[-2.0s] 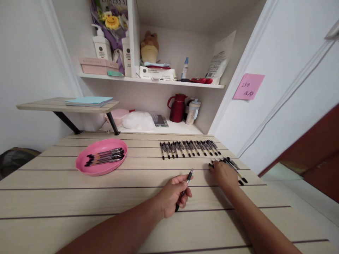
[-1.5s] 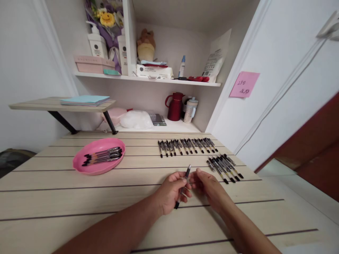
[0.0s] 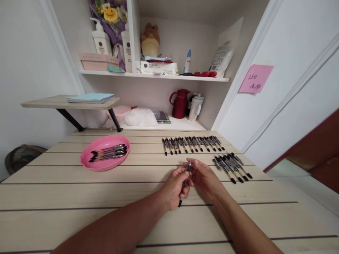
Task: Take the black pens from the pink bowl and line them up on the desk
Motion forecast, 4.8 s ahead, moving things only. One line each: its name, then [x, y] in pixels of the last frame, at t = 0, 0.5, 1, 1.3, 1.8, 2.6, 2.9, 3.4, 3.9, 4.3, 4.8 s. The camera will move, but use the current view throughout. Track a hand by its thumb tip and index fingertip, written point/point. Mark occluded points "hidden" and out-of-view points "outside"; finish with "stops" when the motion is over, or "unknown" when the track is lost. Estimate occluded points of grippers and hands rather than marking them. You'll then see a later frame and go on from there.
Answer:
black pen: [185, 184] [185, 184] [184, 183] [185, 184] [185, 184] [186, 184] [186, 185] [187, 179] [219, 173] [221, 172] [221, 170]
right hand: [194, 162]/[190, 165] [192, 162]/[188, 166] [190, 160]/[187, 164] [191, 159]/[189, 163] [224, 163]/[226, 162] [225, 172]/[223, 172] [227, 173]/[226, 175] [190, 200]/[188, 201] [232, 186]/[228, 186] [229, 181]/[229, 186] [227, 179]/[229, 181]

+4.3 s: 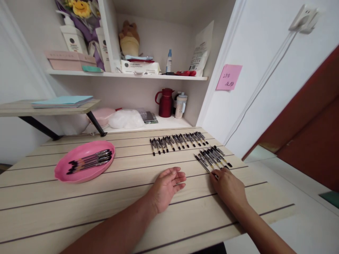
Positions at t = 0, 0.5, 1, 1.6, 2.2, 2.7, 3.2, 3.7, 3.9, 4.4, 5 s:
left hand: [176, 172]/[179, 170] [176, 172]/[179, 170] [177, 172]/[180, 170] [177, 173]/[180, 170] [178, 173]/[180, 171] [177, 174]/[181, 171] [178, 173]/[181, 171] [179, 173]/[182, 171] [179, 173]/[182, 172] [169, 161]/[172, 167] [99, 155]/[98, 153]
right hand: [213, 174]/[213, 178] [211, 172]/[213, 173] [210, 173]/[214, 175] [221, 176]/[222, 179] [227, 161]/[229, 165] [230, 164]/[232, 168] [224, 151]/[224, 153] [222, 152]/[221, 154] [224, 153]/[223, 156] [181, 164]/[178, 166] [152, 174]/[151, 174]

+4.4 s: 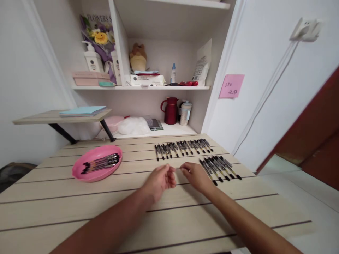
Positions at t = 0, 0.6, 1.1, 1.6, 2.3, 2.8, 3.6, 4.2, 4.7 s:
black pen: hidden [108, 160] [116, 152] [168, 172] [166, 175] [175, 187] [172, 184] stops
clear and black pen cap: hidden hidden hidden hidden hidden [180, 156] [200, 156] [195, 163] [196, 166]
left hand: [170, 165]/[174, 171] [108, 158]/[108, 156] [116, 158]/[118, 157] [172, 169]/[171, 170] [170, 169]/[170, 174] [179, 178]/[183, 176] [175, 177]/[179, 172] stops
right hand: [183, 169]/[180, 172] [155, 178]/[154, 178] [153, 175]/[152, 178] [169, 157]/[166, 164] [167, 158]/[164, 166] [182, 150]/[178, 154] [200, 157]/[204, 160] [196, 166]/[200, 166] [200, 165]/[204, 168]

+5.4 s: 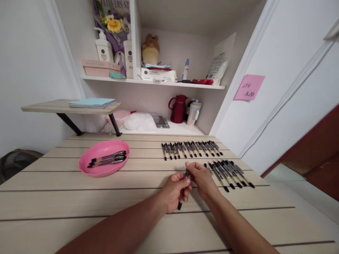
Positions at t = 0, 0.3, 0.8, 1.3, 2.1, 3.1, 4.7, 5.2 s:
black pen: [184, 189] [183, 188] [183, 189] [184, 187] [184, 189] [185, 180] [211, 180] [211, 180]
black pen: hidden hidden hidden hidden hidden hidden [113, 155] [168, 170]
left hand: [192, 179]/[188, 181] [187, 174]/[188, 179] [188, 175]/[189, 179] [188, 175]/[190, 182] [187, 176]/[191, 182] [186, 173]/[185, 172] [111, 159]/[113, 160] [173, 169]/[169, 169]
right hand: [187, 164]/[190, 172] [187, 164]/[185, 171] [189, 164]/[185, 170] [192, 164]/[189, 167] [216, 179]/[219, 183] [195, 195]/[195, 201] [162, 180]/[163, 182] [177, 160]/[172, 159]

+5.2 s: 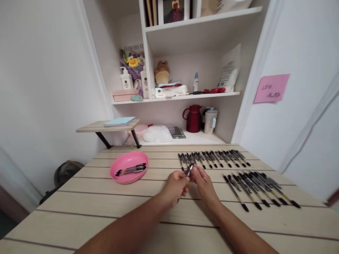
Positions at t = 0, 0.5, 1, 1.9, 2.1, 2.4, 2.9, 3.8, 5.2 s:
black pen: [185, 179] [204, 188] [203, 192] [204, 191] [203, 190] [203, 190] [204, 191] [201, 188] [199, 190]
clear and black pen cap: [190, 169] [205, 171] [221, 173] [221, 177] stops
left hand: [190, 179]/[187, 179] [209, 186]/[209, 181] [207, 187]/[207, 181] [207, 187]/[208, 182] [207, 185]/[207, 183] [208, 186]/[204, 184] [205, 181]/[205, 184] [204, 180]/[206, 185] [204, 182]/[208, 185]
right hand: [193, 169]/[189, 168] [205, 161]/[203, 163] [220, 172]/[221, 170] [220, 171]/[220, 171] [213, 165]/[213, 171] [201, 168]/[204, 175] [205, 170]/[204, 177] [206, 169]/[203, 171] [229, 186]/[234, 192]

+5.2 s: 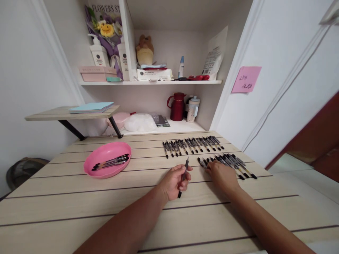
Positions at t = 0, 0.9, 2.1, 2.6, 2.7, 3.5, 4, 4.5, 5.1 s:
black pen: [183, 178] [204, 170] [208, 176] [208, 176] [208, 176] [208, 176] [208, 176] [208, 176] hidden
black pen: hidden hidden [117, 148] [173, 158] [175, 160] [180, 174] [179, 176] [180, 176] [182, 179]
clear and black pen cap: hidden hidden hidden hidden hidden [198, 138] [192, 159] [192, 163] hidden
left hand: [187, 168]/[191, 170] [189, 168]/[190, 166] [126, 149]/[124, 150] [180, 160]/[175, 161] [180, 159]/[177, 162] [184, 166]/[187, 166] [183, 167]/[183, 165] [185, 169]/[185, 167] [189, 172]/[184, 170]
right hand: [207, 169]/[211, 173] [211, 178]/[210, 182] [162, 165]/[163, 170] [179, 147]/[180, 153] [180, 148]/[179, 153] [196, 138]/[192, 139] [192, 163]/[194, 163] [199, 151]/[199, 156] [185, 157]/[189, 164]

